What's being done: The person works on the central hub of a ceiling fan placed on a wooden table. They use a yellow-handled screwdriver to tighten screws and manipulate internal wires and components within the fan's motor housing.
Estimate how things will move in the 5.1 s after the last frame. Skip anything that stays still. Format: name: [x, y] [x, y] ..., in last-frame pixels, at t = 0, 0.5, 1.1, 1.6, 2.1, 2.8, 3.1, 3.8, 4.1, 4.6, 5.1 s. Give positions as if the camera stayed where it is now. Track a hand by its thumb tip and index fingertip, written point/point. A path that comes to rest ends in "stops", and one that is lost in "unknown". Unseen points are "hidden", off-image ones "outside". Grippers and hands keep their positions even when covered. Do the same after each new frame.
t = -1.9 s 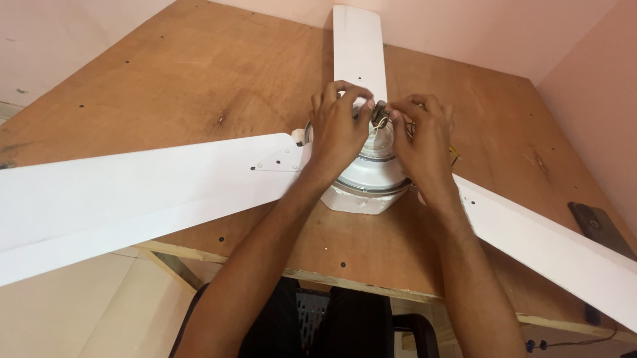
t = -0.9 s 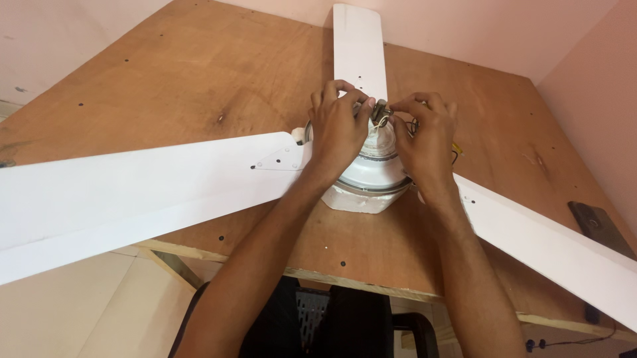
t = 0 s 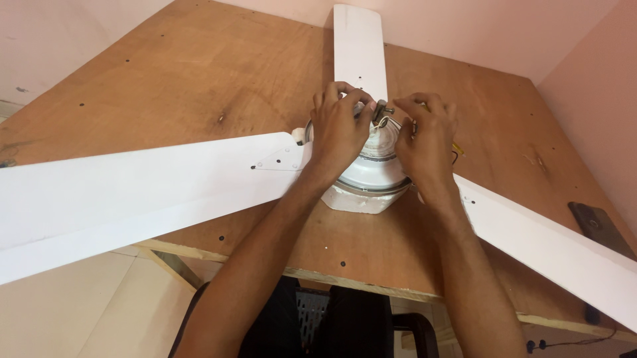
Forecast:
yellow-handled screwdriver: [456, 147] [458, 147] [458, 146] [459, 145] [456, 147] [472, 139] [463, 162] [435, 234] [397, 256] [398, 253] [403, 246]
metal bolt: [378, 107] [378, 109] [378, 108] [379, 108] [378, 106] [364, 100] [364, 77] [346, 230] [343, 229] [350, 220] [362, 224]
small metal nut: [390, 110] [392, 112] [391, 111] [393, 113] [392, 110] hidden hidden hidden hidden [370, 229] [373, 225]
left hand: [374, 105]/[370, 105] [373, 105]/[371, 105] [374, 105]/[370, 107] [374, 103]/[371, 101] [375, 104]/[374, 102] [363, 98]/[360, 96] [356, 78]/[357, 78] [338, 239]/[340, 229] [336, 235]/[338, 224] [349, 231]/[349, 215] [353, 228]/[360, 217]
right hand: [412, 121]/[396, 105] [396, 119]/[393, 109] [397, 121]/[393, 108] [395, 117]/[395, 106] [397, 113]/[392, 108] [404, 117]/[406, 113] [402, 110]/[407, 109] [370, 239]/[367, 232] [374, 235]/[373, 226] [371, 235]/[375, 225] [375, 229]/[379, 215]

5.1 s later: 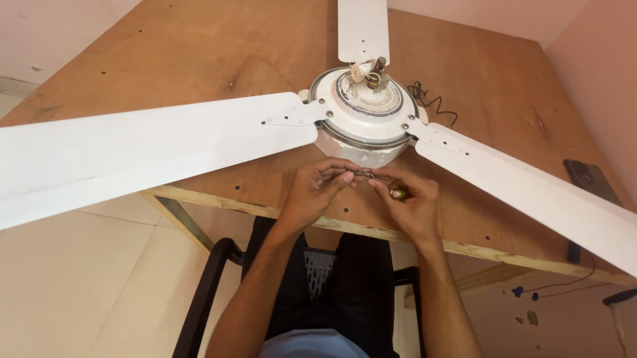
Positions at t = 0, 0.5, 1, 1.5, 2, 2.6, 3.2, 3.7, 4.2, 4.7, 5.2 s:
left hand: [351, 176]/[358, 168] [352, 175]/[358, 167] [352, 176]/[359, 167] [352, 177]/[359, 167] [353, 178]/[359, 168] [354, 180]/[360, 168] [354, 179]/[360, 168] [362, 178]/[368, 176] [356, 180]/[362, 169] [362, 182]/[363, 173] [362, 184]/[369, 169]

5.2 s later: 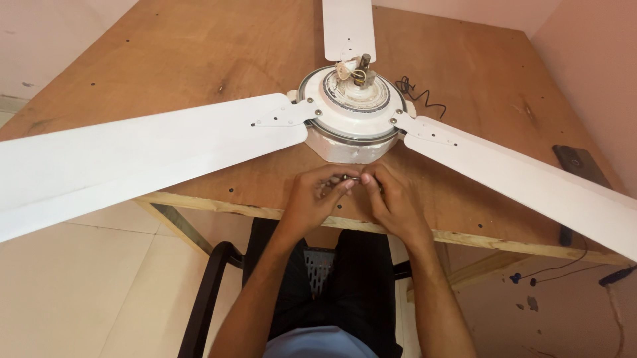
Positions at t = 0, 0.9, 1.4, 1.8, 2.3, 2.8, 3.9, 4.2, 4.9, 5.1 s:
yellow-handled screwdriver: hidden hidden hidden hidden hidden hidden [435, 47] [425, 31] [407, 57] [413, 55]
metal bolt: [350, 178] [349, 176] [350, 177] [351, 175] [349, 173] [347, 173] [333, 166] stops
small metal nut: hidden hidden hidden hidden [352, 174] [351, 173] [338, 166] stops
left hand: [353, 183]/[360, 169] [355, 178]/[359, 167] [355, 183]/[352, 166] [351, 181]/[352, 169] [345, 178]/[347, 166] [344, 178]/[347, 167] [366, 94]/[351, 54] [371, 104]/[358, 34] [353, 86]/[354, 51] [331, 74]/[346, 39]
right hand: [364, 175]/[363, 176] [363, 176]/[364, 179] [366, 173]/[365, 175] [369, 171]/[365, 173] [370, 189]/[353, 172] [375, 183]/[361, 162] [428, 27]/[432, 17] [429, 13]/[432, 10] [407, 47]/[415, 36] [411, 44]/[418, 36]

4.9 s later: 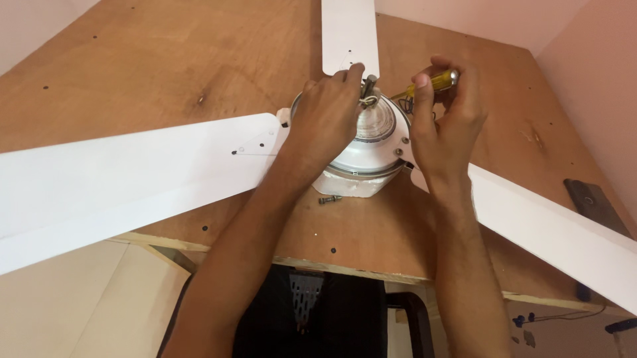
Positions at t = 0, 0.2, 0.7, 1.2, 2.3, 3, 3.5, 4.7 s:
yellow-handled screwdriver: [422, 87] [430, 85] [429, 95] [419, 112] [395, 128] [385, 123] [386, 136] [381, 128]
left hand: [355, 108]/[359, 69] [330, 94]/[350, 55] [348, 109]/[356, 86] [362, 103]/[361, 84] [359, 104]/[362, 85] [358, 105]/[368, 75] stops
right hand: [424, 75]/[433, 62] [428, 73]/[437, 63] [426, 78]/[441, 78] [421, 112]/[429, 102] [394, 133]/[410, 128] [396, 146]/[387, 131] [384, 138]/[403, 120] [385, 140]/[402, 152]

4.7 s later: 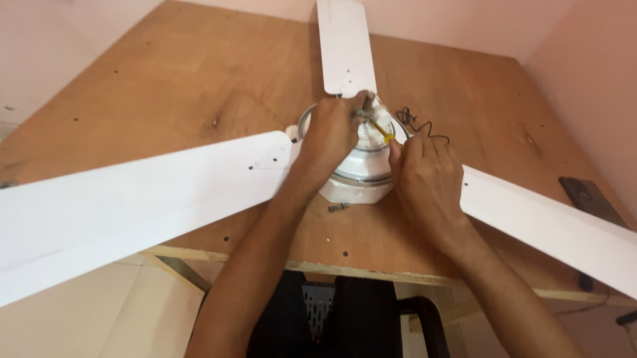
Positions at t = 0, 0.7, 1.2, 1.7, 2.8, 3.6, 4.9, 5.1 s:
yellow-handled screwdriver: [387, 136] [386, 149] [410, 143] [396, 143] stops
left hand: [360, 120]/[369, 92] [361, 120]/[369, 90] [358, 122]/[368, 96] [363, 119]/[370, 92] [365, 120]/[371, 89] [349, 129]/[368, 98] stops
right hand: [391, 147]/[408, 157] [397, 163]/[392, 152] [412, 158]/[421, 141] [401, 152]/[403, 137] [395, 155]/[400, 140] [402, 152]/[404, 135] [404, 159]/[402, 138] [401, 148]/[407, 132]

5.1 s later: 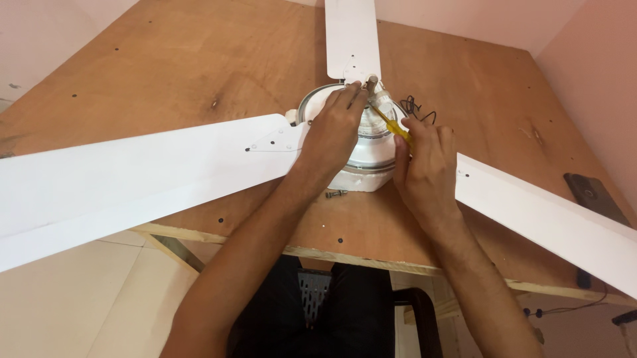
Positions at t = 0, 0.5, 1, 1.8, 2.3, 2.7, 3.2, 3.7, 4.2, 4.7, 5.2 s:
left hand: [348, 116]/[364, 88] [350, 115]/[367, 84] [356, 116]/[368, 93] [358, 111]/[369, 97] [360, 113]/[371, 99] [359, 113]/[370, 100] [361, 114]/[369, 100] [362, 115]/[370, 101] [359, 112]/[366, 99] [359, 113]/[368, 99] [358, 111]/[365, 95]
right hand: [399, 137]/[404, 120] [397, 138]/[406, 114] [393, 141]/[396, 124] [399, 138]/[402, 120] [397, 137]/[403, 119] [393, 143]/[401, 126] [389, 145]/[393, 130] [389, 149]/[394, 131] [389, 148]/[397, 129] [391, 146]/[399, 127] [391, 148]/[398, 138]

